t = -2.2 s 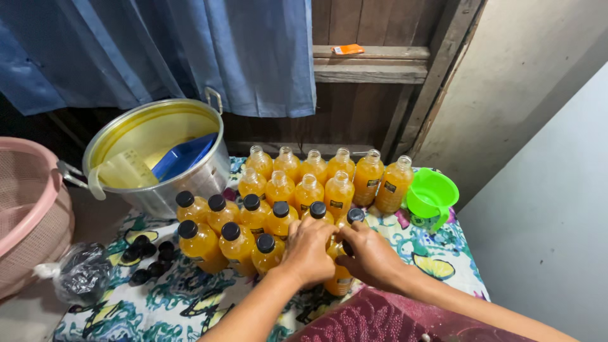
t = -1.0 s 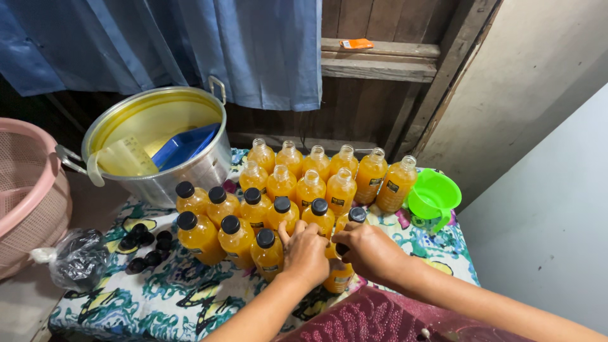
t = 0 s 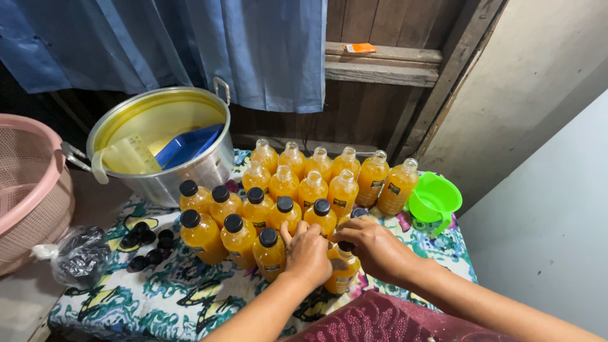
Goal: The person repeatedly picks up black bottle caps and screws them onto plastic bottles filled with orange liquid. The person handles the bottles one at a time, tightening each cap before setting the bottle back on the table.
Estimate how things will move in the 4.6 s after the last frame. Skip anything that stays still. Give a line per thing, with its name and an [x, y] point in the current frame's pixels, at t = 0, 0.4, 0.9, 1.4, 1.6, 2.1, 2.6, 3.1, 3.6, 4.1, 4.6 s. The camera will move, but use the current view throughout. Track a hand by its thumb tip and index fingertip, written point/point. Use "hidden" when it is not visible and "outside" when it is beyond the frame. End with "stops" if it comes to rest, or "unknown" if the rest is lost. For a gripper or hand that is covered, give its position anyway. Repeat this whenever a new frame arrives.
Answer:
left hand: [339, 261]/[326, 253] [345, 266]/[328, 253] [342, 263]/[328, 257] [345, 266]/[330, 255] [344, 263]/[330, 254] [344, 263]/[331, 256] [347, 262]/[335, 256] [348, 264]/[330, 255] [351, 268]/[330, 259] [352, 268]/[332, 254] [345, 260]/[333, 257]
right hand: [350, 250]/[334, 239] [354, 257]/[333, 245] [342, 261]/[345, 247] [342, 257]/[348, 246] [349, 259]/[336, 244] [353, 256]/[343, 247] [342, 251]/[356, 238] [351, 260]/[339, 248] [349, 257]/[338, 240] [352, 263]/[341, 253] [339, 255]/[359, 248]

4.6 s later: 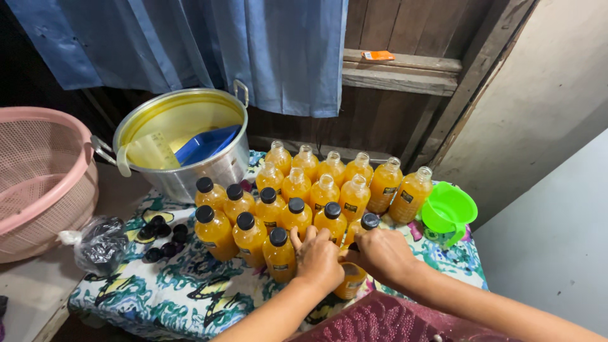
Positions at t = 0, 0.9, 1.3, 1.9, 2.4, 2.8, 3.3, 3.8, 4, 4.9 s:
capped orange juice bottle: [351, 277] [346, 273] [350, 264] stops
open orange juice bottle: [270, 178] [270, 178] [270, 178] [268, 181] [272, 186] [266, 179] [257, 144] [319, 150] [363, 181] [391, 261]
open orange juice bottle: [296, 185] [296, 185] [296, 185] [293, 183] [293, 185] [288, 178] [271, 146] [357, 144] [406, 170] [426, 262]
left hand: [352, 264]/[340, 260] [326, 250]/[335, 223] [275, 192]/[269, 177] [266, 174]/[272, 161] [273, 174]/[278, 166] [276, 164]/[275, 156] [276, 112]/[277, 107] [359, 111]/[358, 100] [404, 150]/[405, 133] [410, 252]/[411, 238]
right hand: [345, 259]/[366, 253] [351, 259]/[346, 241] [315, 198]/[317, 184] [293, 176]/[299, 159] [296, 184]/[299, 170] [294, 177]/[300, 163] [298, 129]/[307, 113] [401, 117]/[418, 100] [439, 146]/[460, 130] [440, 263]/[444, 246]

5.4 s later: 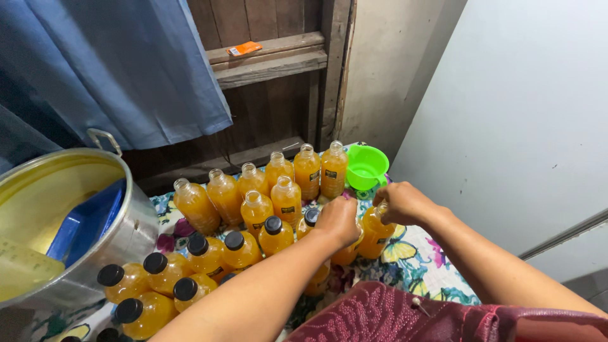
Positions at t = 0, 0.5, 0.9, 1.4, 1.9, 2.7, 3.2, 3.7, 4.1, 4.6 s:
open orange juice bottle: [348, 247] [339, 229] stops
open orange juice bottle: [376, 232] [362, 228] stops
open orange juice bottle: [257, 211] [257, 211] [257, 217] [263, 216] [260, 200] [350, 240] [351, 274] [347, 279] [349, 278] [348, 264]
open orange juice bottle: [286, 199] [284, 199] [283, 199] [285, 199] [295, 180] [403, 220] [390, 260] [382, 262] stops
left hand: [353, 222]/[351, 211] [309, 186]/[311, 175] [262, 216]/[262, 202] [264, 204]/[263, 198] [262, 169]/[262, 163] [378, 208]/[369, 195] [369, 253]/[362, 242] [365, 263]/[362, 249] [361, 257]/[360, 248] [276, 202]/[268, 193]
right hand: [387, 223]/[377, 204] [327, 185]/[327, 174] [287, 197]/[273, 175] [287, 198]/[281, 183] [297, 167]/[295, 148] [399, 184]/[408, 168] [392, 245]/[400, 228] [384, 254]/[386, 232] [387, 253]/[390, 233] [317, 188]/[320, 179]

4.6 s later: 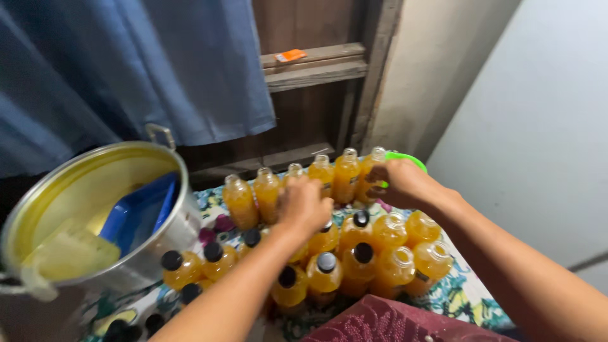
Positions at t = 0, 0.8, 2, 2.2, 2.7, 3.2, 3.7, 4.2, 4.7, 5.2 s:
open orange juice bottle: [268, 195] [271, 195] [460, 229] [495, 262] [475, 266] [464, 265] stops
open orange juice bottle: [240, 201] [240, 201] [240, 201] [240, 201] [240, 201] [240, 201] [240, 201] [240, 201] [239, 199] [312, 148]
left hand: [328, 203]/[318, 194] [284, 230]/[268, 219] [313, 205]/[305, 200] [351, 206]/[342, 201] [378, 233]/[367, 219] [371, 233]/[357, 218] [321, 226]/[306, 210] [253, 228]/[241, 212] [250, 225]/[237, 208] [284, 207]/[273, 191]
right hand: [369, 192]/[370, 183] [271, 191]/[259, 176] [473, 181]/[486, 158] [508, 225]/[522, 209] [481, 249]/[484, 233] [465, 250]/[466, 232] [372, 200]/[368, 183] [252, 193]/[235, 170] [242, 201]/[236, 187] [324, 122]/[326, 104]

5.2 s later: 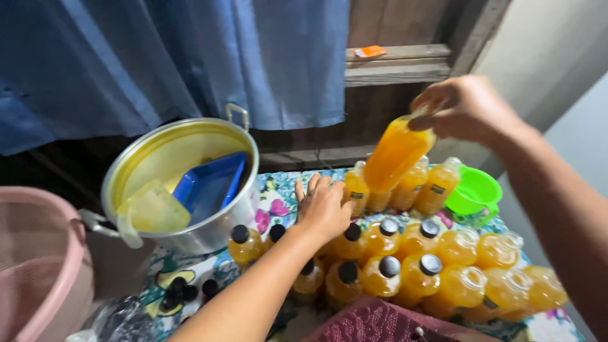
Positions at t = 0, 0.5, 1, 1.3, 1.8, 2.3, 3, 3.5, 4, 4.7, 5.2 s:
open orange juice bottle: [398, 152] [543, 203] [532, 248] stops
capped orange juice bottle: [315, 239] [315, 239] [315, 239] [315, 239] [324, 244] [315, 238] [282, 210] [287, 204] [282, 204] [269, 200] [269, 200]
capped orange juice bottle: [349, 243] [349, 243] [349, 243] [349, 243] [349, 243] [348, 244] [326, 205] [320, 200] [313, 201] [290, 204] [290, 204]
capped orange juice bottle: [275, 237] [275, 237] [275, 237] [275, 237] [275, 237] [275, 237] [275, 237] [275, 237] [275, 237] [275, 237] [284, 249]
left hand: [353, 206]/[342, 188] [417, 223]/[402, 203] [417, 235]/[402, 214] [403, 232]/[388, 211] [321, 236]/[332, 219] [313, 225]/[316, 217] [288, 196]/[291, 189] [292, 188]/[296, 180] [285, 194]/[289, 179] [280, 213]/[287, 197] [288, 240]/[292, 230]
right hand: [416, 126]/[417, 108] [554, 181]/[562, 163] [537, 240]/[539, 225] [526, 240]/[529, 226] [428, 198]/[429, 179] [350, 242]/[340, 226] [332, 192]/[326, 181] [325, 189]/[320, 175] [326, 191]/[322, 174] [324, 202]/[323, 183] [309, 288]/[302, 260]

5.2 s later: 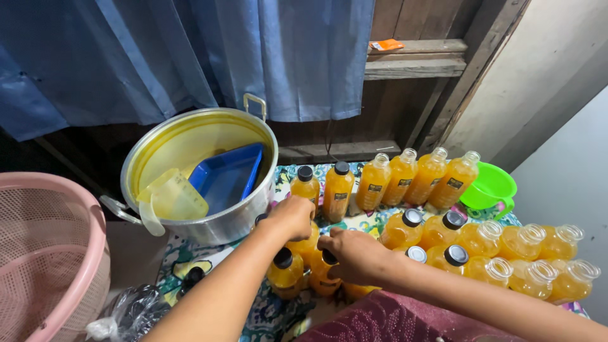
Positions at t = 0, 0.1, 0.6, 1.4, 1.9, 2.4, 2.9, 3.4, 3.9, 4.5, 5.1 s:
capped orange juice bottle: [303, 239] [303, 239] [301, 226] [299, 223] [299, 221] [305, 221] [304, 226] [301, 222] [309, 224] stops
capped orange juice bottle: [325, 273] [325, 272] [324, 272] [344, 227] [340, 217] stops
capped orange juice bottle: [359, 288] [359, 288] [359, 288] [359, 288] [359, 288] [359, 288] [359, 288] [359, 288] [359, 288] [359, 288] [356, 265]
left hand: [307, 230]/[311, 220] [308, 226]/[310, 219] [308, 208]/[306, 196] [303, 207]/[306, 188] [303, 206]/[304, 190] [313, 202]/[314, 189] [313, 211]/[317, 201] [305, 205]/[314, 201] [313, 205]/[323, 196] [307, 213]/[307, 202] [299, 244]/[296, 233]
right hand: [332, 278]/[323, 250] [332, 274]/[324, 249] [332, 272]/[325, 248] [348, 215]/[348, 199] [348, 205]/[343, 188] [348, 208]/[340, 188] [349, 209]/[341, 190] [344, 206]/[341, 191] [344, 206]/[341, 193] [372, 261]/[361, 234] [366, 251]/[360, 239]

